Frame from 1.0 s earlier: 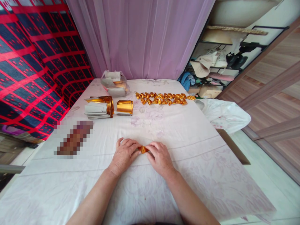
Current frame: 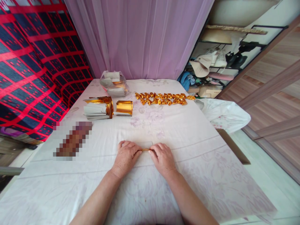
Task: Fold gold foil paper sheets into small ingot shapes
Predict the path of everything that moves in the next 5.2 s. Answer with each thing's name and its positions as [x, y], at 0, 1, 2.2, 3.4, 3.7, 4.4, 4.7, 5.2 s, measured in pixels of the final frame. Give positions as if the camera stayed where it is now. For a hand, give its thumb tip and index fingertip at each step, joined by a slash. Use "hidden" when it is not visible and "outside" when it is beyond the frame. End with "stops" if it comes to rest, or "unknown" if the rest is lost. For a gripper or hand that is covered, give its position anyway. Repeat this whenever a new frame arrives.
left hand: [141, 151]/[141, 152] [141, 150]/[137, 154] [139, 150]/[144, 148] [140, 151]/[144, 146] [140, 150]/[144, 146] [140, 150]/[144, 146] [140, 150]/[144, 145] [139, 151]/[141, 153]
right hand: [150, 150]/[150, 151] [151, 148]/[153, 153] [155, 147]/[154, 148] [152, 154]/[149, 149] [152, 157]/[149, 149] [159, 157]/[153, 152] [154, 146]/[152, 146] [148, 144]/[147, 145]

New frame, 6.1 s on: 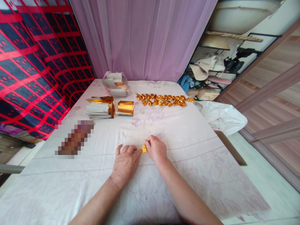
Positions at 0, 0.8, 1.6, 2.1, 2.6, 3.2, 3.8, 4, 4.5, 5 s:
left hand: [138, 156]/[142, 151] [136, 158]/[139, 152] [140, 151]/[141, 147] [139, 146]/[144, 147] [136, 151]/[142, 142] [138, 155]/[140, 149] [138, 156]/[141, 149] [139, 157]/[141, 150] [139, 153]/[140, 153] [138, 153]/[140, 152]
right hand: [147, 141]/[148, 143] [148, 150]/[147, 149] [157, 149]/[151, 143] [157, 150]/[149, 143] [153, 150]/[146, 149] [155, 153]/[144, 146] [148, 150]/[142, 148] [148, 150]/[145, 150] [148, 150]/[146, 152] [147, 148]/[147, 152]

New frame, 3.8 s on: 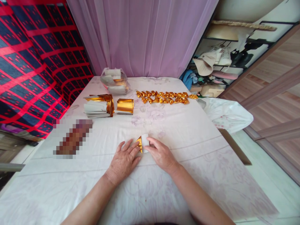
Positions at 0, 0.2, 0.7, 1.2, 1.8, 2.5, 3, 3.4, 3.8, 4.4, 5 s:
left hand: [139, 156]/[141, 149] [139, 157]/[141, 150] [139, 152]/[140, 152] stops
right hand: [149, 149]/[143, 147] [149, 150]/[145, 150] [148, 150]/[146, 152] [148, 148]/[147, 152] [148, 148]/[147, 151] stops

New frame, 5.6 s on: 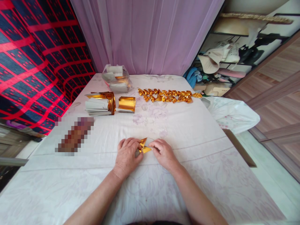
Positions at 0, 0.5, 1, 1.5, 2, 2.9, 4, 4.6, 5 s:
left hand: [140, 151]/[141, 151] [140, 151]/[142, 150] [138, 152]/[141, 151] [138, 152]/[141, 151] [137, 145]/[148, 143] [141, 148]/[144, 144] [138, 151]/[142, 148] stops
right hand: [154, 147]/[149, 148] [146, 150]/[147, 148] [153, 148]/[148, 148] [162, 146]/[154, 140] [162, 147]/[153, 142] [154, 147]/[149, 147] [148, 150]/[146, 152] [148, 148]/[148, 151] [149, 148]/[147, 150]

